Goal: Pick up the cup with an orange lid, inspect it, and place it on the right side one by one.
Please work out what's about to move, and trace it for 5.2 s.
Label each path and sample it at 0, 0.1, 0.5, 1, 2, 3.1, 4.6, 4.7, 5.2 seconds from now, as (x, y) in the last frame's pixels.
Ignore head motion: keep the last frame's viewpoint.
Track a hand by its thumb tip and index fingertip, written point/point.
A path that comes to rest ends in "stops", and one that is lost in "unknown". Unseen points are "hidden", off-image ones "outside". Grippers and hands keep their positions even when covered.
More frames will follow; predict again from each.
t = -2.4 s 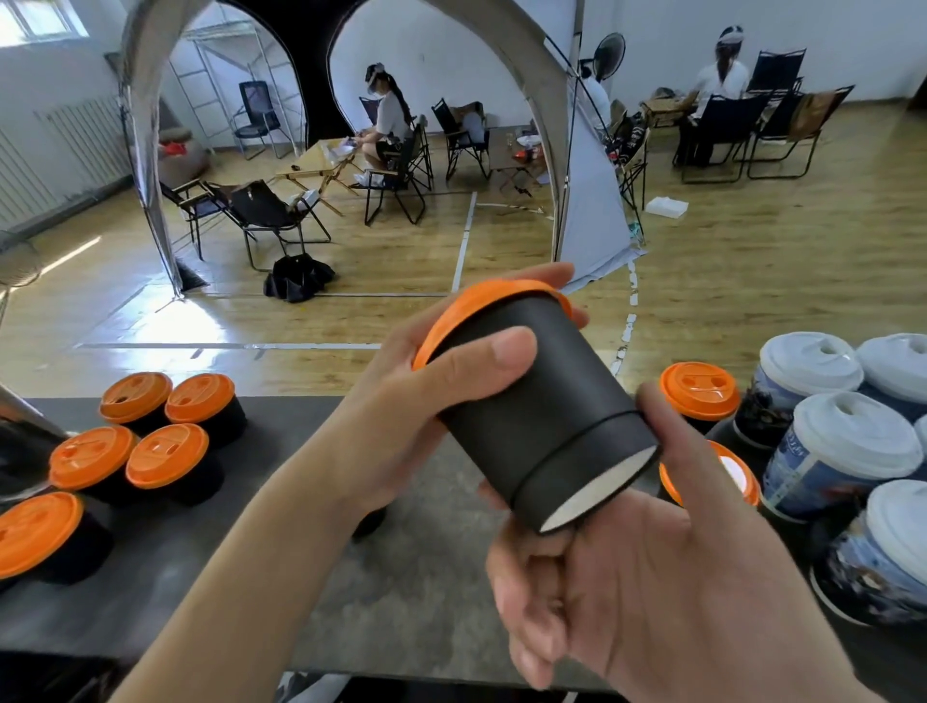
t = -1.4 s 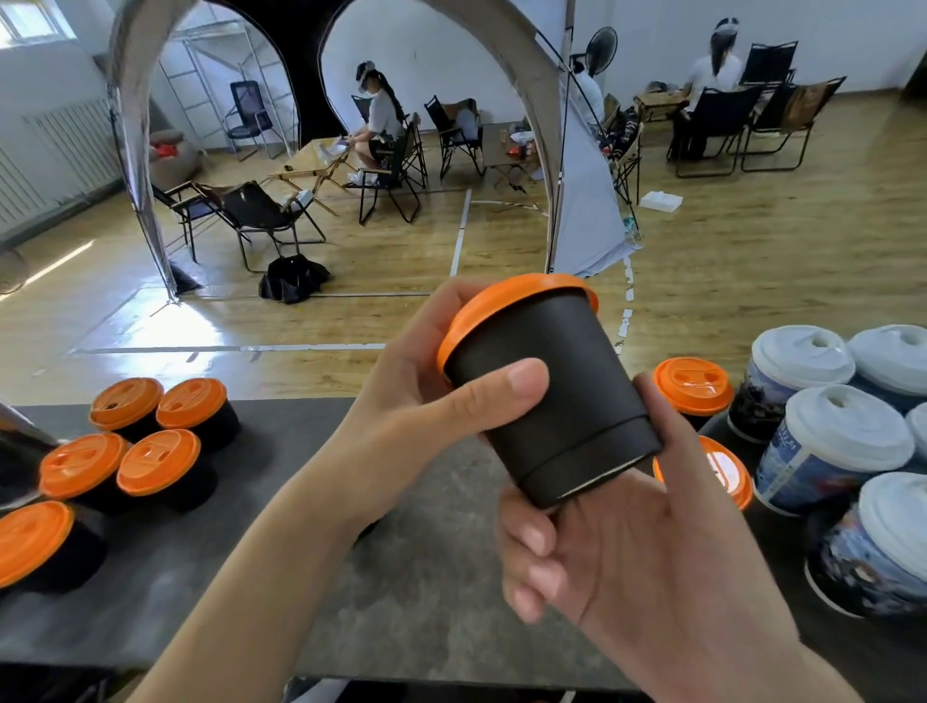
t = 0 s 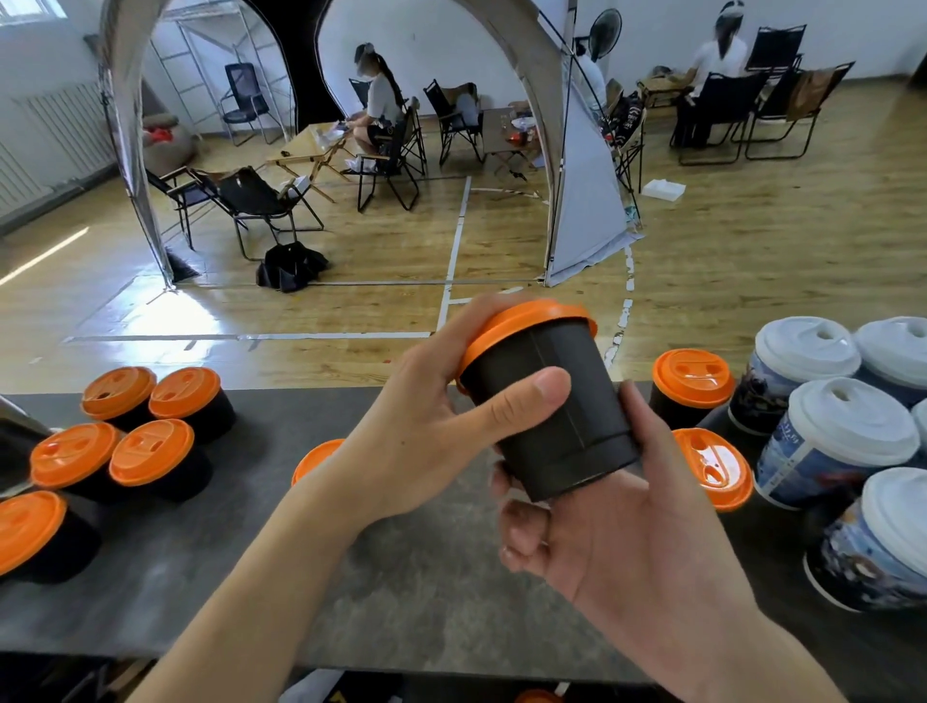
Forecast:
black cup with orange lid: (547, 397) (556, 412) (548, 481) (537, 502) (532, 496) stops
black cup with orange lid: (319, 464) (319, 464) (319, 464) (312, 494) (362, 582) (377, 561) (321, 563) (318, 561) (309, 556)
left hand: (560, 372)/(557, 316) (561, 403)/(561, 323) (376, 503)/(317, 424) (380, 503)/(328, 446) (348, 522)/(377, 499) (355, 500)/(393, 498) (374, 485)/(405, 485) (368, 486)/(404, 486) (373, 484)/(369, 509)
right hand: (630, 380)/(480, 424) (623, 401)/(502, 411) (534, 532)/(538, 475) (509, 560)/(539, 480) (365, 617)/(385, 519) (363, 616)/(402, 506) (362, 595)/(385, 506) (352, 599)/(390, 501) (346, 601)/(388, 497)

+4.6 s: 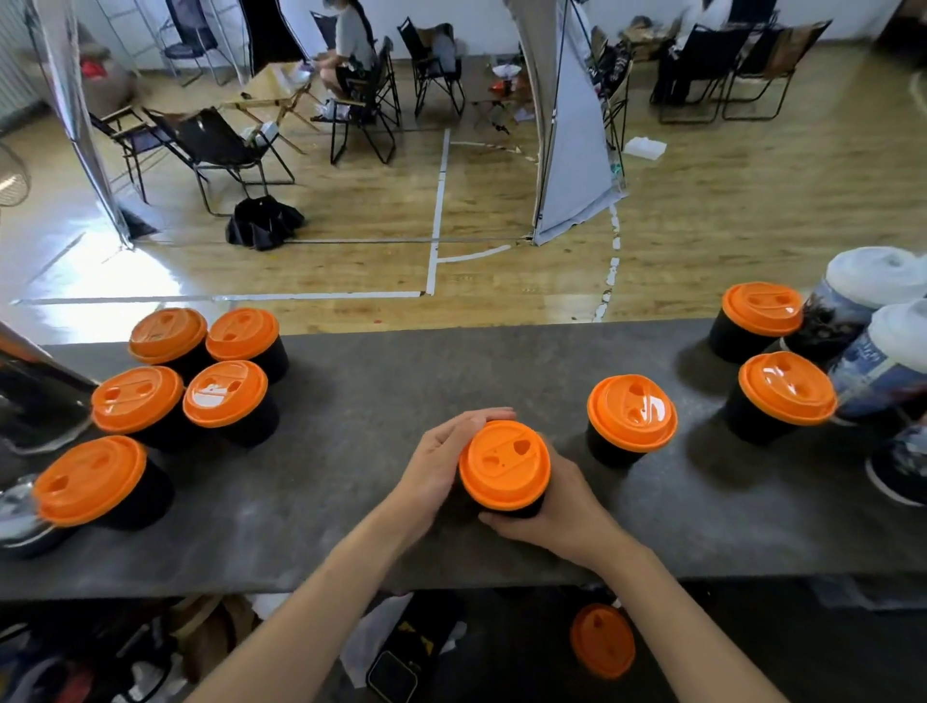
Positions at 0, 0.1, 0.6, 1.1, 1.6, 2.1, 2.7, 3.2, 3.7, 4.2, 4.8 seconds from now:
black cup with orange lid: (505, 470) (507, 467) (505, 465) (512, 461) (515, 462) (514, 462) (511, 456) (517, 454) stops
left hand: (480, 414)/(506, 414) (479, 414)/(506, 415) (479, 413)/(471, 439) (490, 407)/(466, 449) (503, 404)/(479, 442) (504, 401)/(481, 445) (482, 399)/(456, 448) (488, 400)/(468, 445) (492, 391)/(471, 435) (486, 391)/(466, 438) (483, 391)/(467, 439)
right hand: (478, 517)/(494, 433) (474, 519)/(496, 429) (473, 520)/(499, 424) (476, 521)/(502, 427) (476, 506)/(503, 421) (478, 508)/(508, 424) (477, 504)/(511, 423) (482, 504)/(513, 423) (483, 498)/(512, 424) (483, 495)/(518, 419) (485, 487)/(511, 420)

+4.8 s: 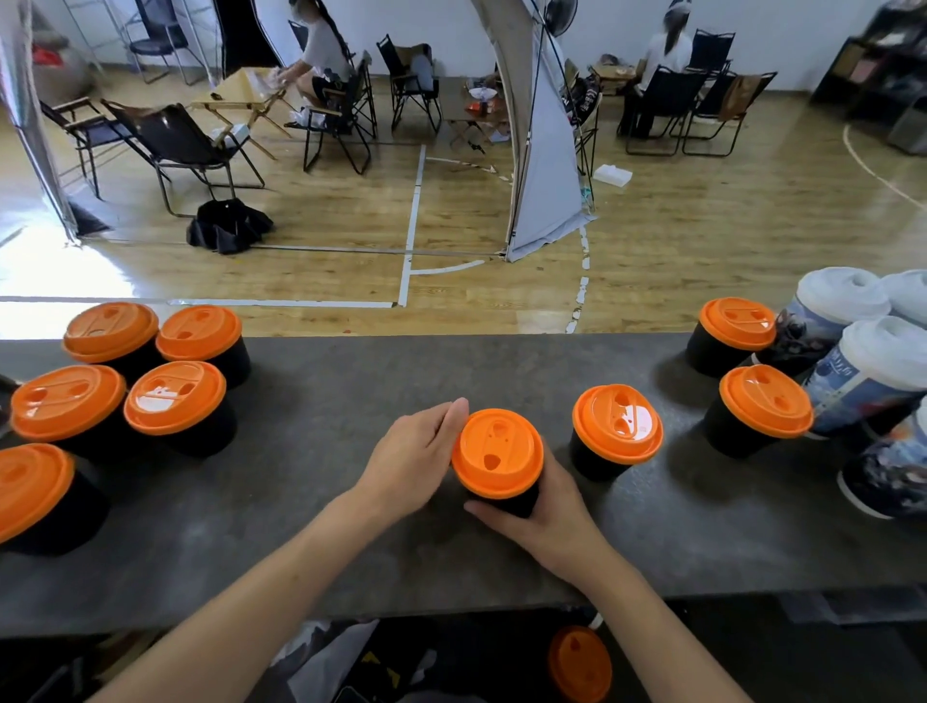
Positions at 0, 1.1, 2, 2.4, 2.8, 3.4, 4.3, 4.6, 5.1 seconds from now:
black cup with orange lid: (498, 461) (505, 462) (503, 461) (502, 457) (497, 462) (496, 459) (499, 373) (521, 369) (516, 382)
left hand: (466, 399)/(448, 450) (479, 406)/(454, 455) (468, 405)/(453, 455) (478, 397)/(462, 442) (488, 397)/(472, 448) (476, 400)/(463, 444) (537, 457)/(500, 271) (535, 454)/(497, 282) (536, 466)/(531, 288)
right hand: (466, 503)/(494, 431) (468, 507)/(500, 434) (468, 504)/(496, 433) (464, 505)/(504, 423) (464, 506)/(490, 433) (461, 500)/(493, 426) (567, 350)/(471, 364) (579, 342)/(483, 348) (576, 350)/(490, 356)

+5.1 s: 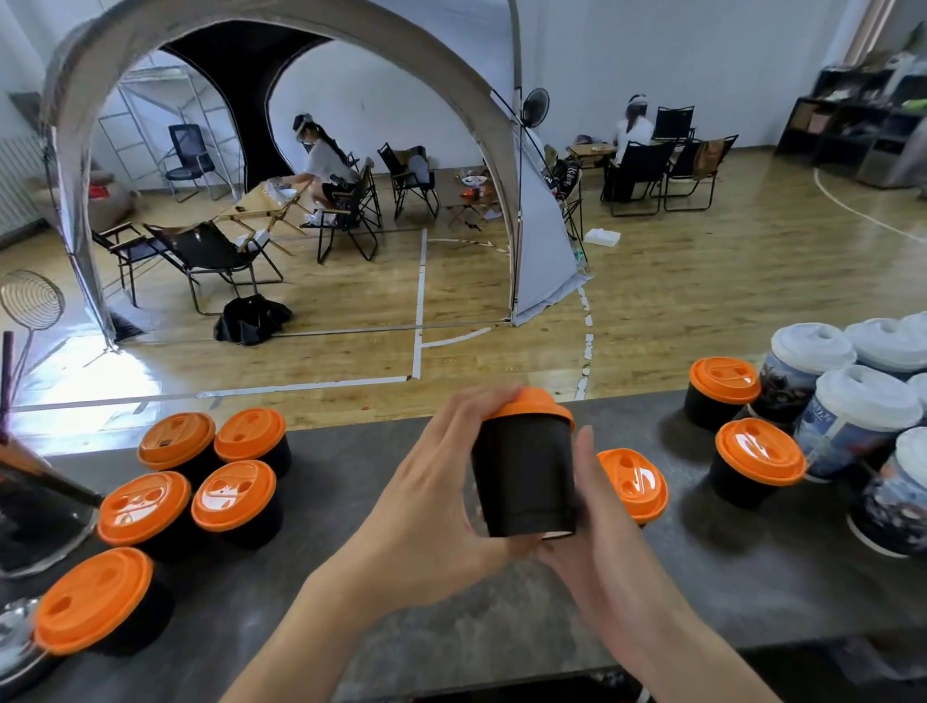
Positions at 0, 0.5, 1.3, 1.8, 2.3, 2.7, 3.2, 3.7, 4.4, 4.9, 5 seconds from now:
black cup with orange lid: (634, 487) (634, 487) (634, 487) (634, 487) (634, 487) (634, 487) (634, 487) (634, 487) (585, 489) (630, 509) (670, 521)
black cup with orange lid: (524, 464) (527, 460) (548, 433) (542, 441) (543, 448) (555, 452) (529, 498) (474, 524) (456, 496) (547, 471) (563, 467)
left hand: (548, 534)/(527, 391) (554, 531)/(520, 377) (564, 509)/(517, 376) (560, 509)/(515, 359) (555, 514)/(527, 370) (577, 528)/(538, 375) (545, 565)/(492, 428) (512, 564)/(459, 488) (469, 552)/(452, 473) unknown
right hand: (568, 434)/(502, 440) (552, 435)/(492, 448) (588, 409)/(518, 426) (576, 407)/(517, 427) (558, 428)/(509, 430) (547, 428)/(525, 419) (504, 536)/(531, 458) (587, 526)/(685, 453) (572, 525)/(598, 455) (612, 555)/(662, 510) (643, 570)/(674, 518)

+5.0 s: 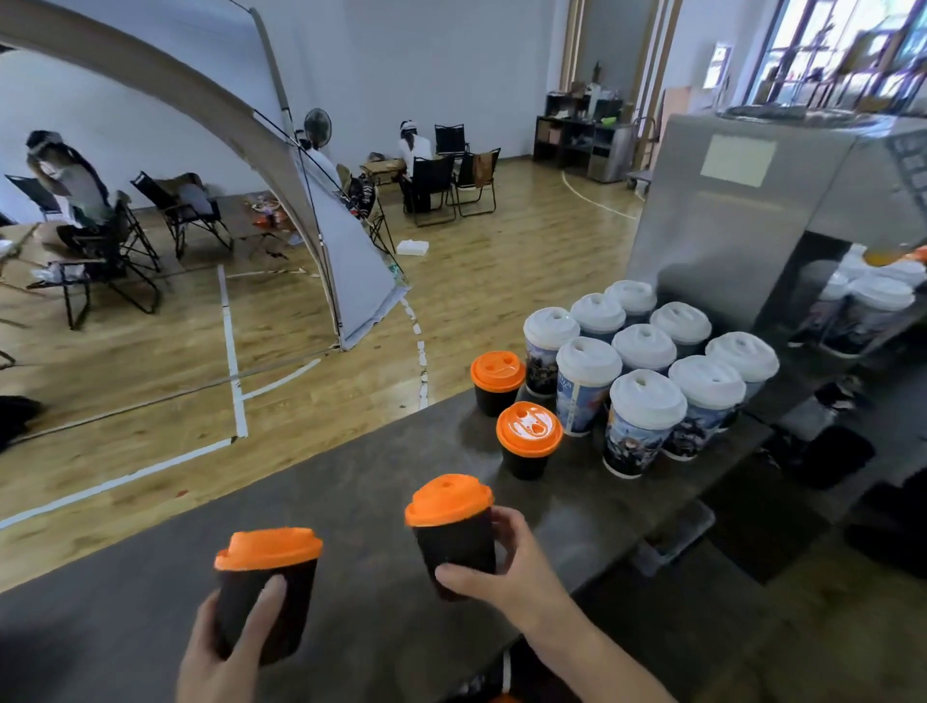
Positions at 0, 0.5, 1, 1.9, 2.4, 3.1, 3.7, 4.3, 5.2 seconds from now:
black cup with orange lid: (453, 532) (586, 494) (594, 466) (593, 481) (585, 469) stops
black cup with orange lid: (352, 515) (422, 468) (443, 403) stops
black cup with orange lid: (529, 439) (529, 439) (529, 439) (535, 426) (539, 418) stops
black cup with orange lid: outside outside outside outside outside outside outside (154, 643) (209, 621)
black cup with orange lid: outside outside outside outside outside outside outside (265, 560) (242, 570)
right hand: (435, 594)/(467, 522) (553, 552)/(587, 485) (564, 528)/(586, 463) (573, 536)/(595, 463) (590, 557)/(614, 523) outside outside (270, 595)/(285, 535) (54, 594)/(84, 532)

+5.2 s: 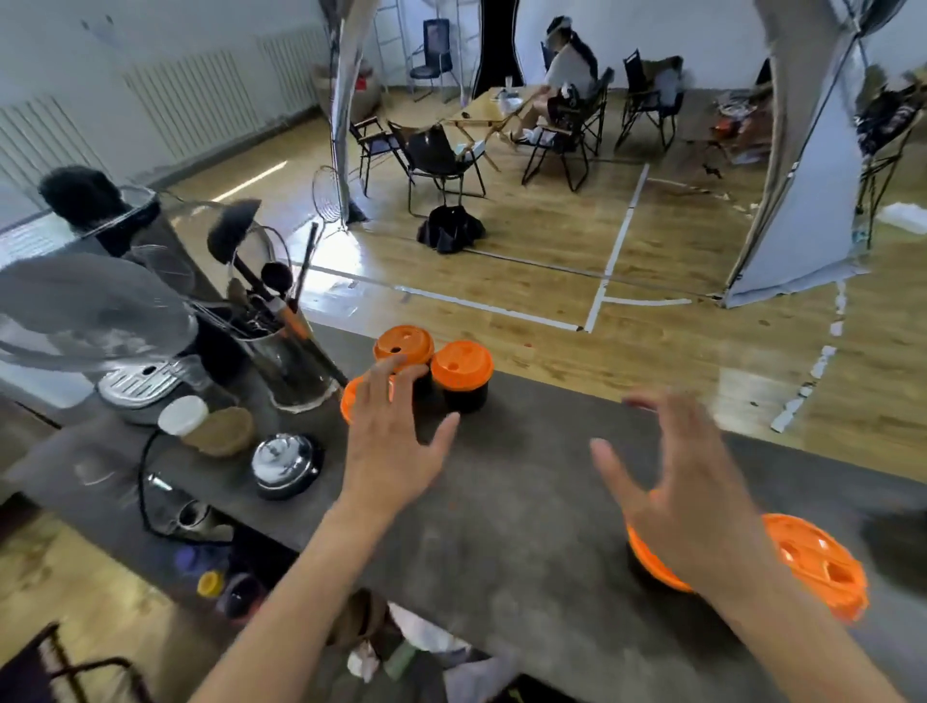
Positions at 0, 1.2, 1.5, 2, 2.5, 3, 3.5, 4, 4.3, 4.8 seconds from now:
black cup with orange lid: (811, 568) (811, 568) (811, 568) (811, 568) (811, 568) (811, 568) (819, 606) outside outside outside
black cup with orange lid: (462, 374) (683, 438) (671, 443) (680, 445) stops
black cup with open-spout orange lid: (404, 351) (427, 372) (439, 384) (500, 430) (548, 464) (556, 465) stops
black cup with orange lid: (359, 401) (359, 401) (359, 401) (359, 401) (359, 401) (467, 479) (496, 498) stops
left hand: (447, 415)/(418, 375) (439, 385)/(425, 351) (447, 400)/(439, 362) (512, 453)/(510, 390) (485, 406)/(474, 412) (497, 514)/(486, 442) (554, 514)/(533, 462) (837, 640)/(832, 604) (816, 619)/(836, 618) (824, 599)/(852, 604)
right hand: (600, 439)/(628, 405) (661, 453)/(698, 400) (633, 445)/(685, 404) (499, 479)/(504, 383) (535, 498)/(554, 413) (681, 513)/(701, 449) (740, 629)/(807, 537) outside/(914, 614) outside/(883, 603) (824, 701)/(893, 612)

